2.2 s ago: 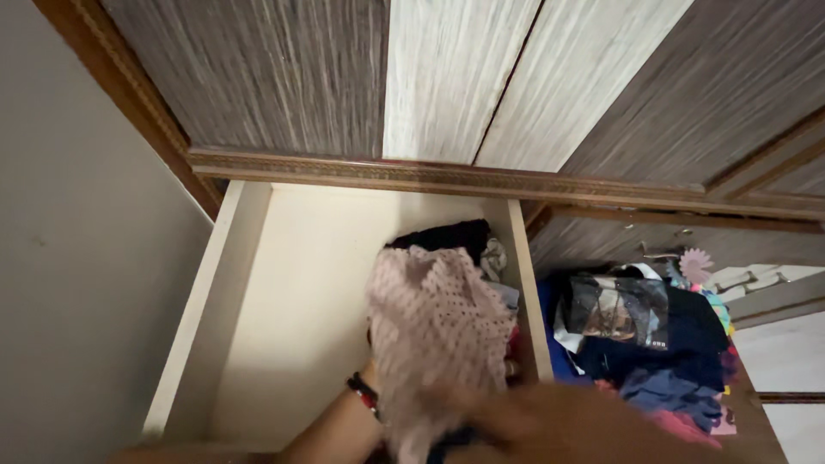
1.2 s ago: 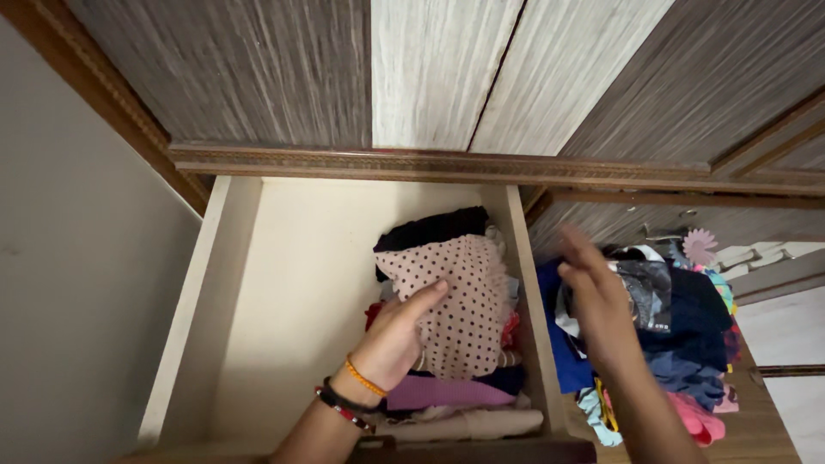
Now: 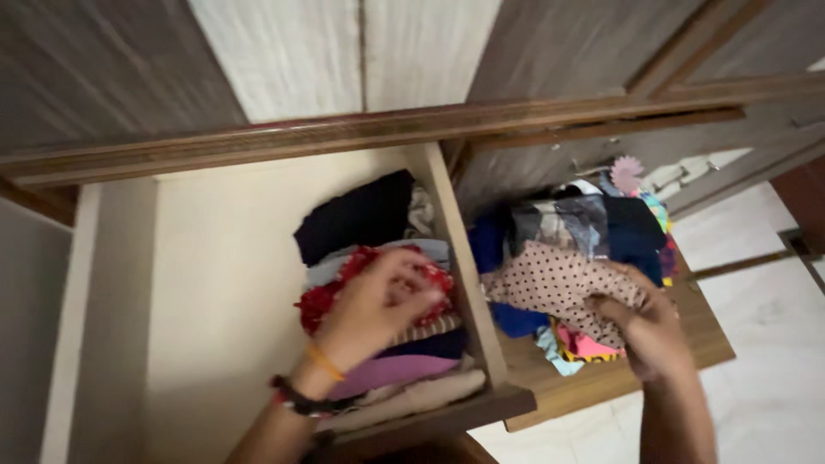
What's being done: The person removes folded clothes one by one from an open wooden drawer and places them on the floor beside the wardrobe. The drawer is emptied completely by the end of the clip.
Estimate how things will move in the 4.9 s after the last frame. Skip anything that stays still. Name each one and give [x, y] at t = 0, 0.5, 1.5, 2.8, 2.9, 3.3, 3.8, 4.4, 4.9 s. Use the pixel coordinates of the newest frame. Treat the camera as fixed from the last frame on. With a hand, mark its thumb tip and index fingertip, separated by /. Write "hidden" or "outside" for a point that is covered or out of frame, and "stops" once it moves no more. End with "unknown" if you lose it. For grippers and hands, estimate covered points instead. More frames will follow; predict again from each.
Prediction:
pink polka-dot garment: [561, 286] [538, 381] hidden [532, 398] stops
cream and navy striped garment: [420, 210] [420, 210] hidden [537, 320] [535, 312] [506, 264] [515, 259] [475, 298] [434, 286]
left hand: [435, 302]/[424, 268] [321, 281]/[317, 274] [300, 271]/[318, 249] [504, 320]/[489, 274] [520, 311]/[498, 262] [468, 252]/[461, 246] [417, 217]/[412, 264] [338, 216]/[378, 230] [277, 235]/[314, 207]
right hand: [594, 311]/[595, 276] [556, 384]/[556, 377] [411, 195]/[411, 192] [568, 298]/[552, 278] [569, 296]/[547, 273] [569, 267]/[550, 245] [612, 231]/[591, 219] [612, 245]/[562, 224] [571, 241]/[546, 192]

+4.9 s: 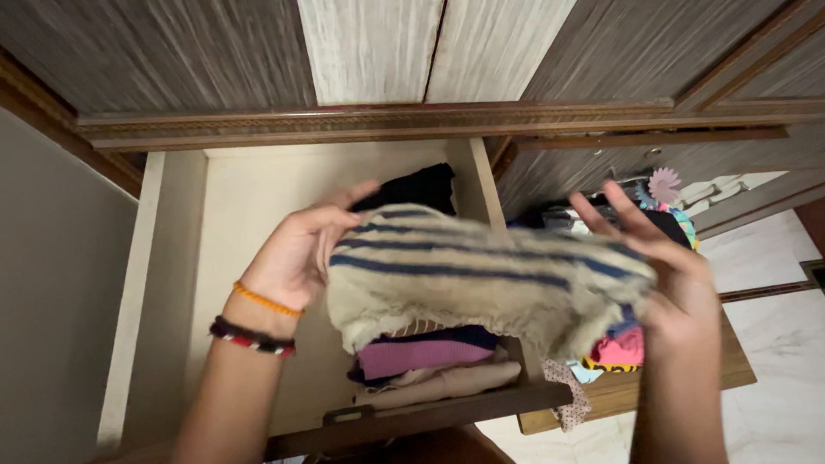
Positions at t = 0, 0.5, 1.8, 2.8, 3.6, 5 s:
cream and navy striped garment: [483, 277] [435, 263] [529, 315] [482, 267] [432, 263] [489, 318]
left hand: [351, 213]/[378, 192] [373, 320]/[358, 294] [279, 280]/[288, 237] [495, 355]/[490, 337] [447, 282]/[469, 265] [473, 315]/[480, 298]
right hand: [623, 246]/[600, 199] [513, 324]/[525, 304] [696, 244]/[707, 208] [516, 281]/[528, 213] [481, 304]/[487, 251] [528, 328]/[516, 276]

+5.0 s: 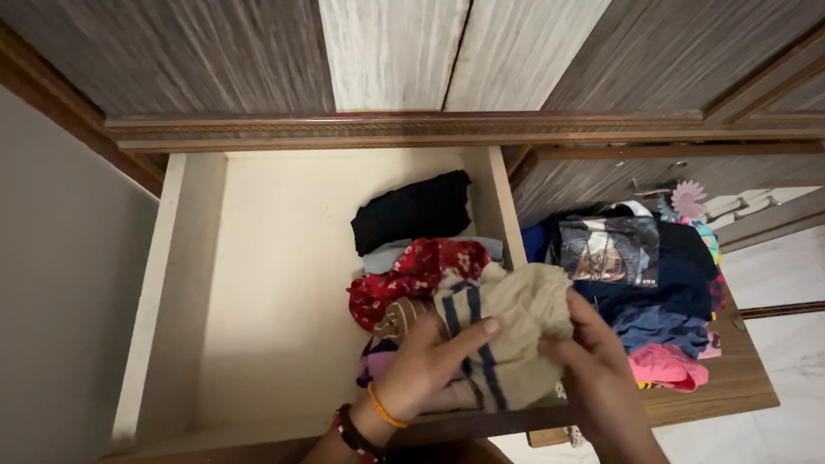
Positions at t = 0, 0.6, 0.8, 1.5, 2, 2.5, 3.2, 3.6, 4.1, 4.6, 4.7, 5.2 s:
pink polka-dot garment: [575, 436] [575, 436] [575, 436] [575, 436] [567, 381] [698, 328] [642, 303] [622, 207] [634, 232] [719, 176] [681, 183] [627, 198]
cream and navy striped garment: [505, 333] [540, 347] [565, 366] [571, 400] [556, 405] [685, 390] [600, 345] [608, 236] [626, 255] [763, 216] [732, 196] [650, 210]
small wooden drawer with metal handle: [657, 179] [657, 179] [657, 179] [657, 179] [657, 179] [657, 179] [657, 179] [668, 180] [674, 202] [687, 240] stops
left hand: [490, 330]/[497, 312] [537, 356]/[539, 333] [557, 369]/[554, 349] [419, 296]/[398, 268] [410, 299]/[385, 271] [558, 351]/[549, 305] [581, 351]/[578, 297] [495, 291]/[477, 255] [471, 271]/[459, 250] [473, 271]/[454, 245] stops
right hand: [546, 344]/[534, 290] [523, 378]/[562, 332] [535, 403]/[566, 355] [572, 405]/[574, 405] [550, 421]/[584, 395] [633, 387]/[646, 369] [562, 367]/[565, 299] [621, 245]/[634, 210] [640, 262]/[647, 226] [752, 234]/[764, 174] [727, 210]/[715, 160] [668, 196]/[653, 176]

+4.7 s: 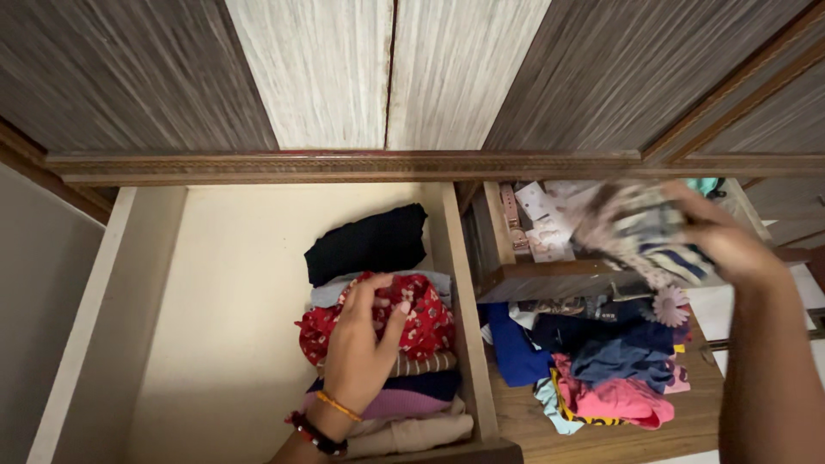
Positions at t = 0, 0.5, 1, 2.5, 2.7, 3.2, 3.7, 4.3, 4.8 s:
pink polka-dot garment: [606, 222] [568, 236] [587, 226] [587, 226] [587, 226] hidden hidden hidden hidden
cream and navy striped garment: [657, 235] [592, 247] [579, 246] [574, 249] [574, 249] [574, 249] hidden hidden hidden
small wooden drawer with metal handle: [625, 276] [625, 276] [625, 276] [637, 281] [630, 272] [617, 223] [610, 215] [602, 210] [609, 217]
left hand: [405, 304]/[387, 279] [406, 305]/[385, 276] [413, 311]/[385, 270] [414, 311]/[376, 271] [412, 309]/[375, 273] [408, 308]/[373, 274] [399, 305]/[363, 272] stops
right hand: [661, 247]/[648, 201] [613, 233]/[599, 214] [582, 259]/[590, 225] [591, 291]/[592, 242] [590, 280]/[586, 235] [583, 223]/[568, 186] [595, 212]/[601, 192] [581, 229]/[589, 200] [585, 231]/[595, 198]

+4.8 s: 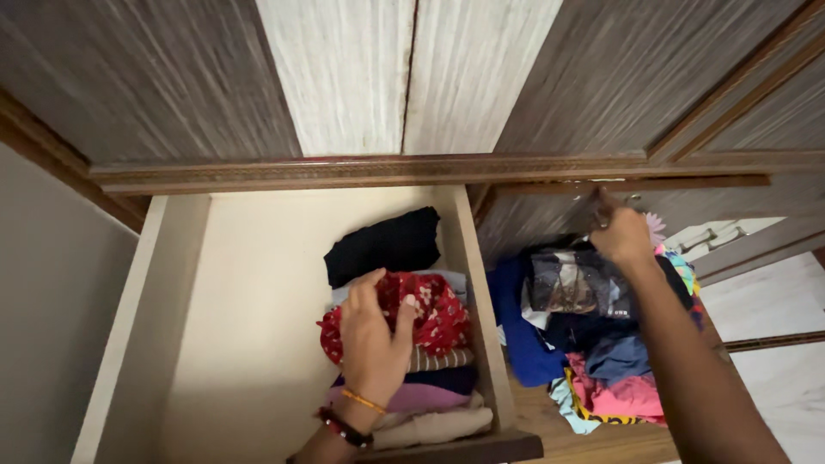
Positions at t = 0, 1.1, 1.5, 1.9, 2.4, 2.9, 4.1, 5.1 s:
black garment with yellow print: [383, 246] [362, 246] [403, 251] [724, 352] [820, 346] [663, 329] stops
grey garment: [425, 276] [425, 276] [425, 276] [425, 276] [425, 276] [425, 276] [379, 290] [688, 312]
left hand: [408, 300]/[381, 271] [325, 300]/[320, 298] [328, 283]/[298, 258] [330, 292]/[302, 267] [326, 294]/[299, 270] [333, 297]/[309, 277] [320, 319]/[305, 292] [331, 311]/[309, 285]
right hand: [593, 224]/[601, 191] [382, 262]/[362, 220] [471, 270]/[459, 223] [772, 351]/[782, 343] outside [619, 344]/[635, 317] [392, 309]/[394, 274] [730, 350]/[734, 343]

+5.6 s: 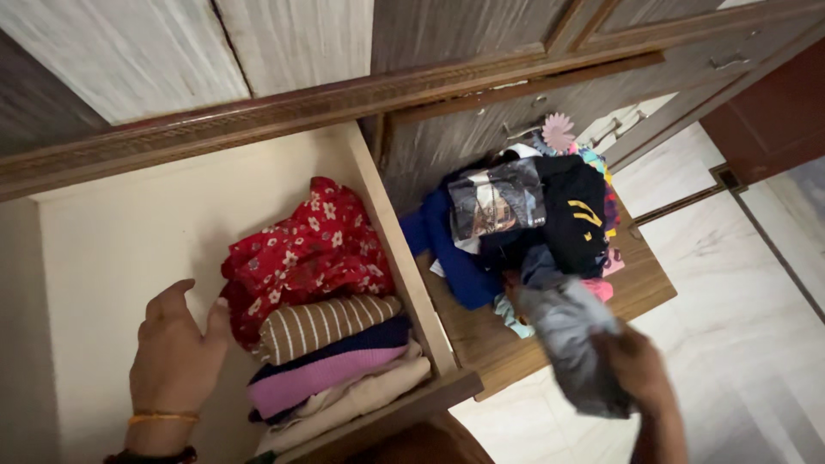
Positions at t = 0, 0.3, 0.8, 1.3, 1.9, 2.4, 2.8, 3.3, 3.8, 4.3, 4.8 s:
grey garment: [574, 338] [508, 326] [492, 338] stops
red floral garment: [309, 258] [309, 258] [309, 258] [264, 270] [496, 185] [648, 296] [719, 279] [624, 253] stops
brown white-striped garment: [327, 326] [327, 326] [327, 326] [327, 326] [327, 326] [327, 326] [327, 326] [327, 326] [327, 326] [292, 282] [343, 212]
left hand: [222, 303]/[187, 284] [223, 303]/[189, 287] [222, 306]/[198, 282] [127, 303]/[101, 275] [140, 298]/[117, 277] [194, 303]/[172, 276] [194, 302]/[176, 291] [217, 308]/[196, 285] [196, 310]/[160, 296] [160, 323]/[77, 316] [163, 314]/[95, 295]
right hand: [598, 335]/[597, 336] [551, 327]/[557, 310] [502, 253]/[503, 239] [308, 284]/[250, 227] [515, 185]/[498, 153] [684, 298]/[676, 277] [725, 281]/[737, 276] [624, 252]/[628, 240] [555, 181]/[550, 166] [313, 311]/[261, 266] [359, 205]/[349, 198]

